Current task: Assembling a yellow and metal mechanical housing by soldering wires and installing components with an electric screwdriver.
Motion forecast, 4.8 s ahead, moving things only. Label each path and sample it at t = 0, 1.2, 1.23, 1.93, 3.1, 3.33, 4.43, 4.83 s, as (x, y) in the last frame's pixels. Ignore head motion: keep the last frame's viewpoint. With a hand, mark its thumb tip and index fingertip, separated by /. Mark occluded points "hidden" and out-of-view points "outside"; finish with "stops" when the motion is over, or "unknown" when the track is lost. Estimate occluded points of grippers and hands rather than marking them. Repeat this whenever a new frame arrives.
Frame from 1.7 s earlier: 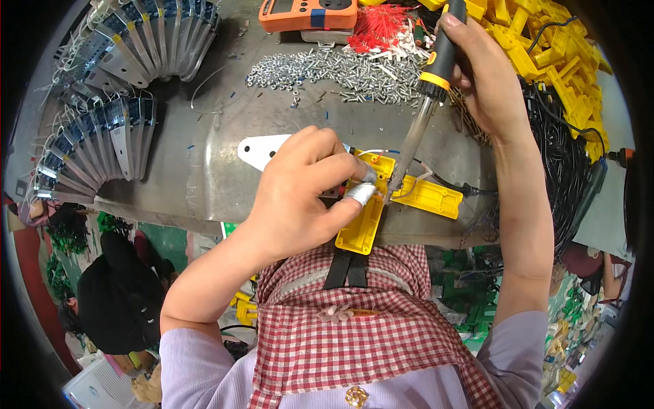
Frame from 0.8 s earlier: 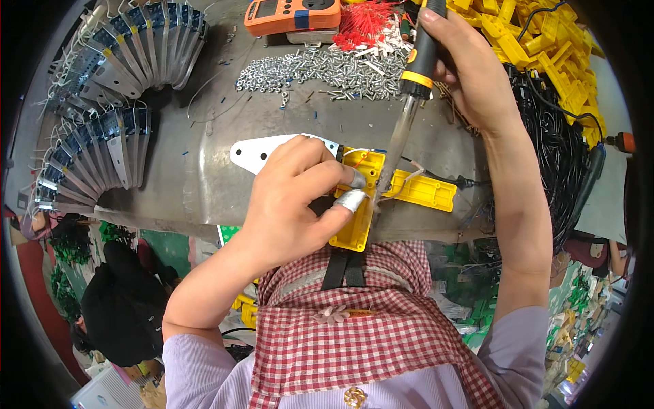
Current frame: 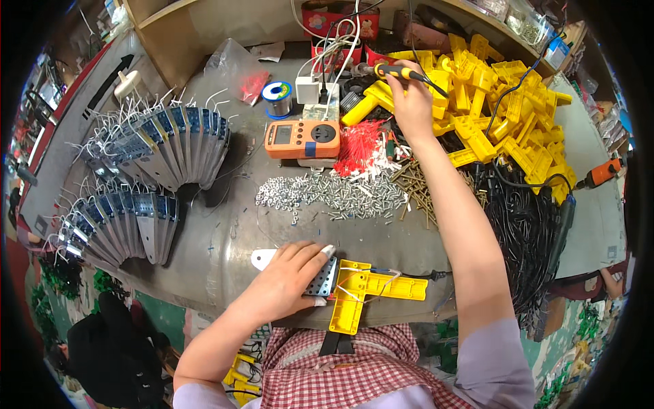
perforated metal heating plate: (315, 274) (275, 265) (275, 265) (275, 265) (275, 265) (275, 265) (275, 265) (291, 262)
black power cord: (437, 275) (437, 275) (437, 275) (441, 262) (455, 262) (451, 263) (450, 267) (444, 267)
left hand: (314, 300)/(329, 249) (342, 269)/(344, 250) (343, 268)/(346, 253) (346, 269)/(350, 255) (355, 295)/(345, 281) (352, 295)/(344, 285) (351, 289)/(345, 279) (346, 301)/(349, 290)
right hand: (389, 77)/(396, 68) (375, 262)/(374, 255) (374, 262)/(374, 257) (366, 261)/(368, 257) (385, 285)/(381, 272) (380, 279)/(379, 271) (373, 276)/(378, 271) (370, 258)/(372, 245)

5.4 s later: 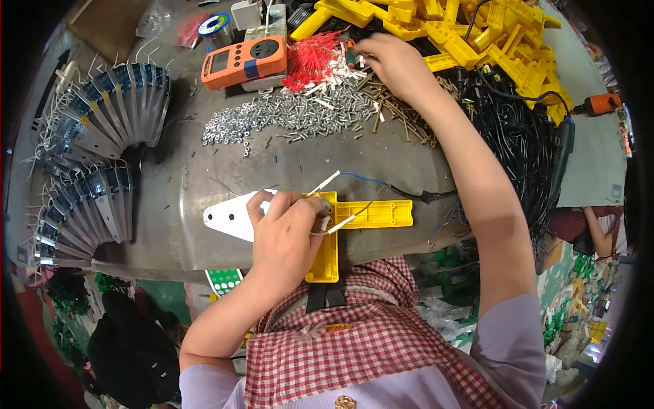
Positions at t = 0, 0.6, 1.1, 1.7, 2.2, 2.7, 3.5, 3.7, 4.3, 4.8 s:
perforated metal heating plate: (241, 216) (244, 213) (253, 207) (228, 204) (264, 200) (250, 194) (255, 188) (249, 194) stops
yellow housing base half: (339, 217) (340, 217) (330, 211) (323, 220) (304, 216) (355, 222) (349, 204) (340, 186) (327, 190) (324, 199)
black power cord: (429, 196) (429, 196) (429, 196) (429, 196) (429, 196) (429, 196) (407, 209) (402, 181) (418, 181) (412, 179)
green and orange hand screwdriver: (350, 54) (434, 87) (404, 198) (367, 182) (364, 201) (430, 78) (429, 88) stops
left hand: (316, 224)/(317, 212) (317, 222)/(327, 205) (324, 257)/(333, 233) (319, 230)/(300, 180) (333, 221)/(302, 148) (370, 251)/(351, 187) (342, 232)/(367, 206) (346, 227)/(364, 201) (327, 242)/(334, 214) (322, 267)/(315, 224)
right hand: (366, 59)/(360, 50) (423, 81)/(407, 101) (445, 176)/(402, 232) (377, 185)/(349, 209) (339, 219)/(334, 223) (429, 57)/(412, 75) (411, 225)/(407, 205) (415, 198)/(409, 173) (351, 204)/(340, 184) (334, 201)/(316, 187)

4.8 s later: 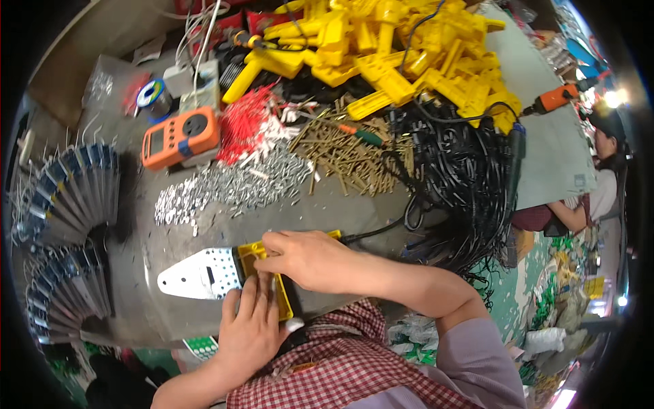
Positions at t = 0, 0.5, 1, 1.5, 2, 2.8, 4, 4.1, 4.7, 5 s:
yellow housing cover half: hidden hidden hidden (396, 18) (362, 149) (298, 285) (263, 275) (263, 275) (263, 275) (267, 270)
left hand: (284, 324)/(269, 289) (276, 325)/(271, 289) (277, 326)/(273, 287) (280, 325)/(276, 290) (278, 323)/(277, 283) (280, 323)/(277, 294) (232, 215)/(233, 201) (229, 214)/(231, 199) (235, 265)/(238, 249) (265, 340)/(260, 316)
right hand: (281, 267)/(263, 257) (412, 79)/(409, 70) (372, 63)/(363, 53) (428, 29)/(430, 9) (401, 145)/(382, 117) (332, 263)/(316, 229) (300, 191)/(291, 184) (300, 190)/(292, 182) (303, 202)/(297, 194) (304, 326)/(298, 320)

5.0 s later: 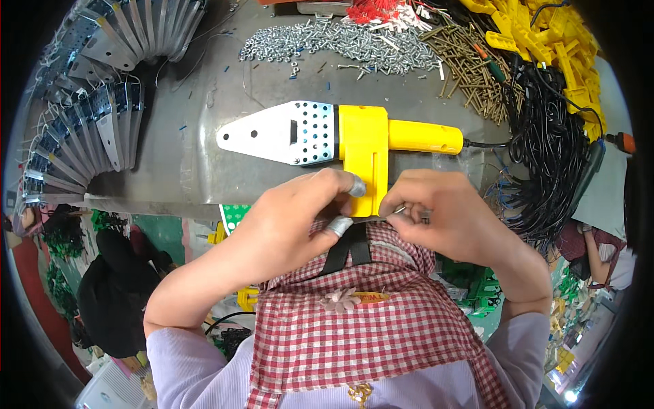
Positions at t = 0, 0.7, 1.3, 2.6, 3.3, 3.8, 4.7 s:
perforated metal heating plate: (278, 133) (278, 133) (246, 129) (307, 156) (293, 155) (261, 121) (271, 127)
yellow housing cover half: (376, 140) (372, 142) (379, 144) (366, 147) (360, 145) (380, 140) (352, 165)
dark green electric screwdriver: (587, 176) (587, 176) (587, 176) (587, 176) (587, 176) (587, 176) (592, 155)
left hand: (337, 227)/(350, 192) (358, 151)/(342, 99) (359, 145)/(366, 110) (433, 99)/(449, 92) (380, 108)/(391, 95) (361, 126)/(400, 108) (406, 164)/(424, 132)
right hand: (396, 222)/(391, 212) (372, 97)/(368, 88) (429, 85)/(428, 76) (473, 108)/(471, 96) (394, 189)/(399, 172) (372, 187)/(366, 161) (593, 154)/(586, 119)

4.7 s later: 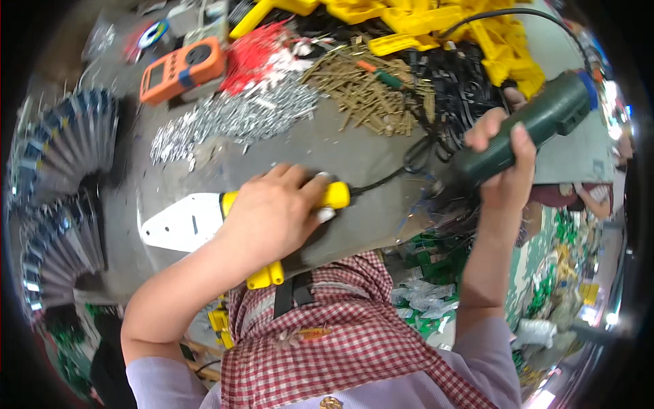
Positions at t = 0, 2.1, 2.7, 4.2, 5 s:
perforated metal heating plate: (187, 222) (210, 203) (176, 207) (208, 243) (207, 237)
yellow housing cover half: (268, 230) (318, 220) (293, 188) (317, 231) (316, 232)
dark green electric screwdriver: (521, 131) (368, 323) (311, 317) (229, 293) (357, 195)
left hand: (313, 216)/(323, 179) (334, 169)/(323, 149) (291, 213)/(279, 142) (281, 252)/(308, 224) (279, 255)/(302, 224)
right hand: (523, 128)/(508, 88) (331, 276)/(326, 246) (341, 361)/(286, 263) (281, 315)/(271, 175) (398, 223)/(378, 83)

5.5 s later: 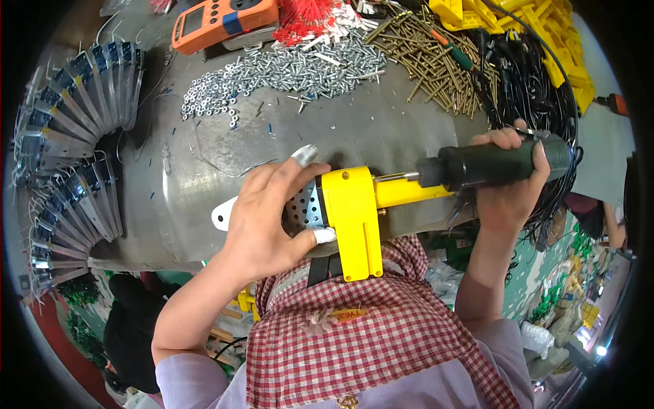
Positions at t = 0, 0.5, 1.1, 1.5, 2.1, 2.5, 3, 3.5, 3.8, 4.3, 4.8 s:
perforated metal heating plate: (298, 208) (298, 209) (279, 206) (296, 208) (298, 216) (233, 214) (297, 209) (294, 208) (295, 209) (300, 203) (276, 202)
dark green electric screwdriver: (496, 164) (489, 158) (487, 163) (486, 163) (489, 165) (490, 167) (501, 189) (498, 194) (503, 196) (492, 196) (490, 194)
left hand: (316, 229)/(308, 155) (322, 232)/(317, 156) (239, 145)/(247, 130) (277, 191)/(274, 181) (295, 198)/(293, 187) (301, 202)/(303, 192) (314, 220)/(302, 166) (313, 226)/(297, 164) (316, 227)/(297, 161) (317, 225)/(305, 158) (246, 152)/(255, 137)
right hand: (542, 148)/(521, 124) (530, 146)/(513, 120) (531, 150)/(513, 121) (531, 151)/(511, 122) (534, 159)/(518, 128) (535, 161)/(520, 128) (545, 181)/(530, 145) (545, 187)/(531, 148) (548, 188)/(535, 150) (541, 194)/(527, 154) (537, 189)/(522, 147)

